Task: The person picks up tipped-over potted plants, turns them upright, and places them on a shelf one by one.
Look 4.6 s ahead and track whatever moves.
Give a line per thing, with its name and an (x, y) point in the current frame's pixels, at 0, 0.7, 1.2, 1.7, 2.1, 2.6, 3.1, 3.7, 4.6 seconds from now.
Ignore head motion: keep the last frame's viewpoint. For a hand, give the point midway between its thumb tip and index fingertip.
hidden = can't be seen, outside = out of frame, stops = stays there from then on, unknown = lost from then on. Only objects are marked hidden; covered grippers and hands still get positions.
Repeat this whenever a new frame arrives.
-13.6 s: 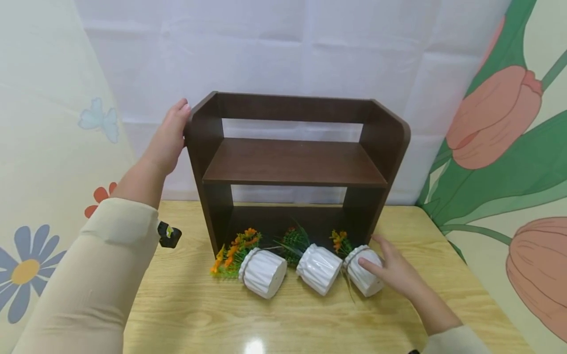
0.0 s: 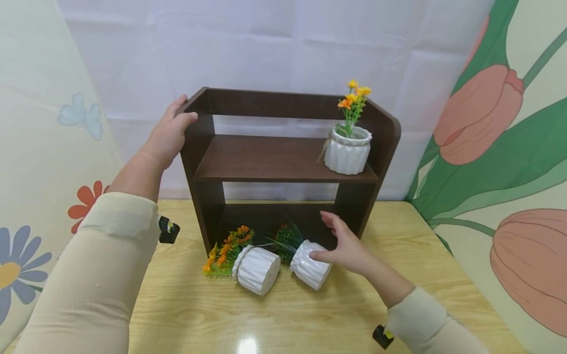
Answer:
white pot with grass and red flowers: (309, 262) (309, 262) (308, 262) (307, 262) (307, 261) (310, 262) (314, 263) (320, 265) (327, 268)
right hand: (306, 232) (298, 250) (294, 255) (294, 258) (295, 259) (298, 258) (303, 259) (311, 265) (320, 269)

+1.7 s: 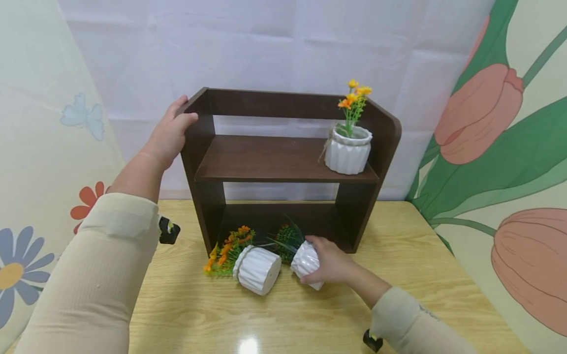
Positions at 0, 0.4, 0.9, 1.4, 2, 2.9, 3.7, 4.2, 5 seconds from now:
white pot with grass and red flowers: (308, 262) (308, 261) (311, 262) (315, 263) (321, 265) (328, 267) (338, 271) stops
right hand: (295, 258) (296, 259) (299, 258) (304, 259) (312, 265) (321, 269) (333, 272) stops

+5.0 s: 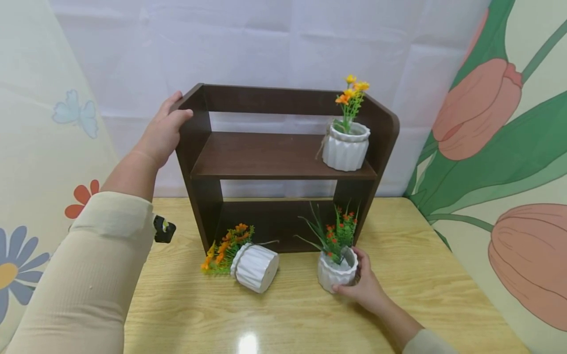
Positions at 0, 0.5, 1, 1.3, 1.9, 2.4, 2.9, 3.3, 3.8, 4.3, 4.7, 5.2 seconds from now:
white pot with grass and red flowers: (338, 266) (337, 266) (337, 267) (336, 267) (335, 267) (328, 260) (320, 239) (313, 218) (304, 188) (300, 159) (294, 145) (290, 141)
right hand: (334, 267) (333, 268) (332, 268) (332, 268) (330, 266) (322, 258) (315, 237) (309, 218) (297, 185) (293, 152) (287, 139) (283, 134)

